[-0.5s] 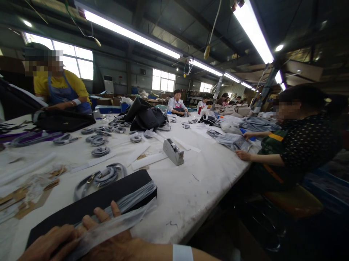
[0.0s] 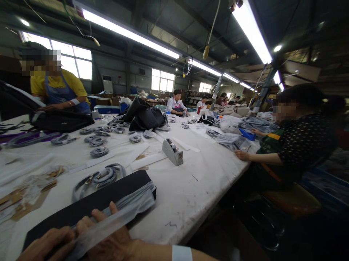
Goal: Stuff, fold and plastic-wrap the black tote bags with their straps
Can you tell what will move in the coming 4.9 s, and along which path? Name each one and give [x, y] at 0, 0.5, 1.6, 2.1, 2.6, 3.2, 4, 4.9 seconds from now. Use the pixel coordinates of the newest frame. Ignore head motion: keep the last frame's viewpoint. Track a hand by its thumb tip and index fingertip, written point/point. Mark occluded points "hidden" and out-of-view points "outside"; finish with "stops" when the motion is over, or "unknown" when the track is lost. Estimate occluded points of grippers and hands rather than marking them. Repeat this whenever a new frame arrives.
translucent plastic wrap strip: hidden [98, 234] [112, 213] [115, 211] [117, 210] stops
right hand: outside/[80, 233] outside/[79, 228] [140, 190]/[143, 180] [142, 186]/[146, 175] [150, 189]/[155, 188] [150, 191]/[155, 187] [146, 195]/[150, 182] [149, 194]/[154, 193]

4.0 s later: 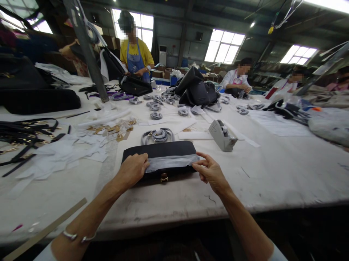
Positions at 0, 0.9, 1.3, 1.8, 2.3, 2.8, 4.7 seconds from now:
right hand: [194, 163]/[197, 154] [196, 163]/[198, 164] [197, 158]/[204, 161] [195, 161]/[196, 161] [196, 159]/[204, 164] [194, 163]/[196, 164] [108, 192]/[120, 159]

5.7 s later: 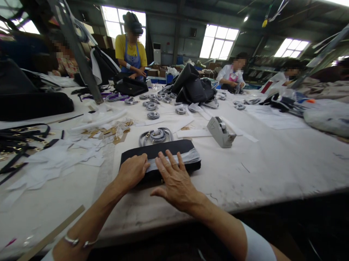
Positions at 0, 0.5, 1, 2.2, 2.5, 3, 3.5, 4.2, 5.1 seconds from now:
right hand: [153, 191]/[159, 158] [149, 194]/[156, 164] [195, 144]/[198, 148] [197, 152]/[196, 155] [197, 151]/[198, 154] [180, 161]/[175, 152] [135, 179]/[137, 159] [147, 182]/[154, 160] [174, 177]/[174, 156]

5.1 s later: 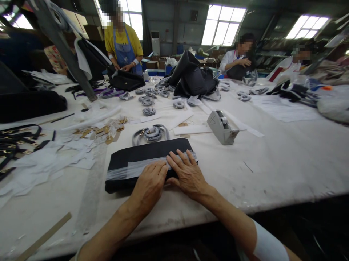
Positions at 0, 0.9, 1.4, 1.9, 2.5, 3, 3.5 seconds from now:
left hand: [162, 175]/[167, 166] [177, 180]/[180, 156] [177, 180]/[182, 158] [179, 182]/[183, 159] [179, 182]/[184, 158] unknown
right hand: [168, 180]/[167, 158] [241, 125]/[239, 127] [228, 124]/[231, 125] unknown

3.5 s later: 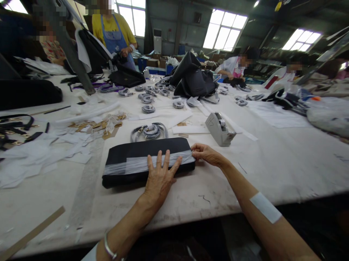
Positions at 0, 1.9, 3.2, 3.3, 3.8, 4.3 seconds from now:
right hand: [193, 155]/[192, 153] [231, 146]/[234, 148] [192, 159]/[194, 155] [194, 160]/[197, 156] [177, 135]/[177, 129] [168, 143]/[169, 139]

